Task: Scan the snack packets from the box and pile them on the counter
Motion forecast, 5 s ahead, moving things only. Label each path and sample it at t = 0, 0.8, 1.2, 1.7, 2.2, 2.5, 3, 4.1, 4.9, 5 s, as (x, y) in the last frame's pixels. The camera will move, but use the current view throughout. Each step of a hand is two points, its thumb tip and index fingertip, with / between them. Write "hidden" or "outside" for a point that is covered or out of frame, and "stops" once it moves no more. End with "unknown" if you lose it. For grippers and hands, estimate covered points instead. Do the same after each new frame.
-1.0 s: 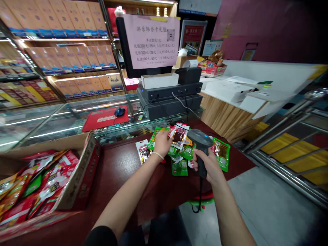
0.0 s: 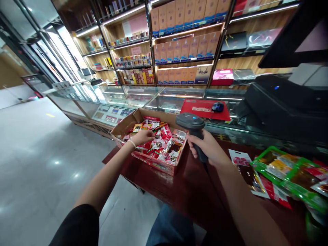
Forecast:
black handheld barcode scanner: (194, 130) (212, 134) (291, 150) (294, 172) (263, 169) (266, 168) outside outside (231, 151) (231, 152)
small clear pink snack packet: hidden (165, 143) (207, 118) (222, 145) (221, 145) (220, 144) (267, 161) hidden outside outside
left hand: (156, 139)/(154, 138) (161, 144)/(161, 145) (217, 122)/(212, 119) (232, 149)/(225, 145) (230, 149)/(225, 143) (228, 147)/(224, 143) (276, 166)/(269, 160) (319, 167)/outside (173, 154)/(168, 148) (175, 152)/(169, 146)
right hand: (186, 135)/(190, 136) (203, 139)/(205, 137) (276, 153)/(270, 150) (283, 171)/(287, 174) (256, 175)/(257, 173) (259, 174)/(261, 169) outside outside (221, 156)/(226, 158) (220, 157)/(226, 159)

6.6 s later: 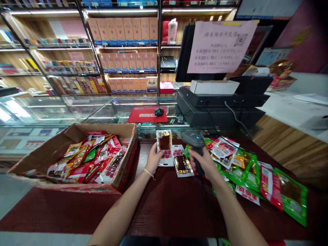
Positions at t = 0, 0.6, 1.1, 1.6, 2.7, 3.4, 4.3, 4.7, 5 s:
black handheld barcode scanner: (195, 146) (184, 151) (211, 144) (257, 147) (198, 145) (143, 140) (198, 137) (188, 150) (182, 152)
white-edged dark snack packet: (165, 148) (163, 148) (168, 148) (203, 145) (210, 147) stops
white-edged dark snack packet: (113, 166) (113, 166) (113, 166) (113, 166) (113, 166) (113, 164) (163, 143) (163, 150) (163, 150)
left hand: (165, 151)/(163, 142) (161, 149)/(160, 146) (165, 149)/(163, 146) (201, 142)/(198, 138) (122, 135)/(122, 129) (118, 166)/(112, 167) (164, 146)/(159, 137) (161, 150)/(159, 147) (162, 150)/(160, 147)
right hand: (189, 150)/(194, 150) (180, 159)/(183, 153) (204, 147)/(208, 148) (249, 145)/(251, 149) (189, 152)/(193, 160) (136, 147)/(145, 146) (191, 142)/(196, 144) (184, 155)/(187, 152) (179, 160)/(181, 153)

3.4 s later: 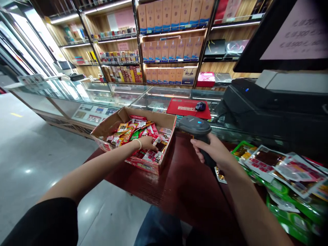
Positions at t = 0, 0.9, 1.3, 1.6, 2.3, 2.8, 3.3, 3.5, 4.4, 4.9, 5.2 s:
black handheld barcode scanner: (198, 133) (280, 146) (245, 157) (235, 158) (278, 157) outside outside outside (200, 130) (194, 131) (213, 129)
white-edged dark snack packet: (156, 148) (220, 142) (208, 148) (209, 148) (209, 148) (270, 159) (275, 163) (277, 159) stops
red snack packet: hidden (148, 147) (148, 147) (148, 147) (148, 147) (148, 147) (148, 147) (148, 147) (148, 147) (148, 147) (152, 130)
left hand: (158, 151)/(151, 150) (216, 145)/(209, 134) (204, 148)/(199, 143) (205, 148)/(201, 144) (204, 146)/(199, 142) (260, 154)/(250, 146) (260, 155)/(262, 150) (264, 152)/(266, 148) (152, 127)/(150, 126) (153, 146)/(152, 136) (152, 125)/(148, 126)
right hand: (191, 139)/(196, 140) (267, 150)/(270, 154) (239, 161)/(242, 159) (231, 165)/(232, 157) (268, 159)/(271, 158) outside outside outside (193, 135)/(197, 137) (186, 137)/(193, 138) (203, 136)/(207, 138)

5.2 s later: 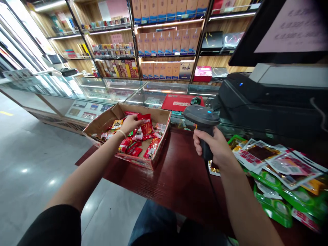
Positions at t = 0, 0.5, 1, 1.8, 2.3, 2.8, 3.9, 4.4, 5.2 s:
black handheld barcode scanner: (204, 124) (254, 142) (256, 147) (246, 147) (246, 146) (238, 148) outside outside outside
red snack packet: (146, 126) (200, 130) (198, 144) (189, 145) (185, 140) (187, 135) (228, 145) (307, 180) outside
left hand: (146, 121)/(143, 122) (197, 117)/(194, 114) (196, 144)/(194, 141) (190, 139)/(194, 138) (184, 135)/(188, 136) (193, 139)/(188, 137) (236, 146)/(228, 139) (326, 180)/outside outside
right hand: (193, 131)/(198, 133) (245, 144)/(246, 147) (248, 148)/(247, 150) (238, 149)/(240, 155) (238, 148)/(240, 152) (232, 151)/(236, 150) (326, 188)/(327, 190) outside outside

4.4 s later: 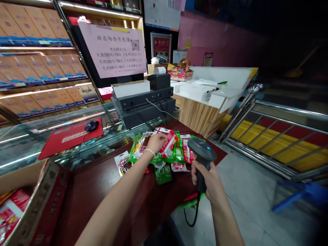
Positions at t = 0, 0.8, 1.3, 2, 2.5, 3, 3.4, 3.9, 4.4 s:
black handheld barcode scanner: (202, 156) (196, 156) (116, 166) (40, 187) (50, 183) (101, 160) (118, 160) (113, 169) (115, 163)
red snack packet: (168, 143) (179, 146) stops
red snack packet: hidden hidden hidden (28, 211) outside (58, 186) (89, 174) (86, 172) (89, 170)
left hand: (166, 141)/(168, 140) (163, 143)/(166, 137) (24, 195)/(31, 183) (7, 220)/(37, 196) outside (36, 181)/(45, 182) (82, 177)/(84, 176) (82, 177)/(81, 175) (84, 176)/(83, 174)
right hand: (194, 160)/(198, 163) (189, 161)/(194, 163) (105, 178)/(118, 178) (21, 207)/(48, 193) (33, 200)/(55, 186) (92, 170)/(105, 165) (112, 167)/(121, 164) (109, 181)/(115, 175) (111, 174)/(118, 165)

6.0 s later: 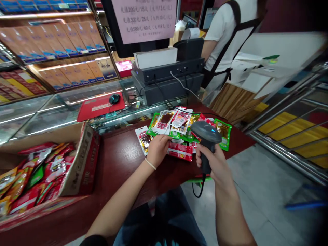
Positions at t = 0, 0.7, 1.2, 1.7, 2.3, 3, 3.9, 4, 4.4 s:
black handheld barcode scanner: (206, 139) (110, 140) (104, 146) (106, 143) (140, 130) (139, 133) (134, 140) (135, 139) (146, 131)
red snack packet: (77, 172) (77, 172) (79, 172) (49, 149) (115, 142) (116, 146) (118, 138) (119, 138) (122, 137)
left hand: (169, 142)/(172, 140) (53, 157)/(55, 154) (82, 172)/(78, 173) (49, 152)/(48, 153) (114, 140)/(116, 138) (118, 144)/(121, 141) (119, 144)/(118, 144) (119, 144)/(118, 143) (118, 143)/(117, 140)
right hand: (197, 144)/(203, 147) (99, 152)/(114, 148) (96, 157)/(109, 153) (98, 152)/(111, 149) (134, 134)/(142, 134) (133, 140)/(140, 136) (132, 149)/(136, 147) (132, 149)/(136, 146) (141, 138)/(147, 133)

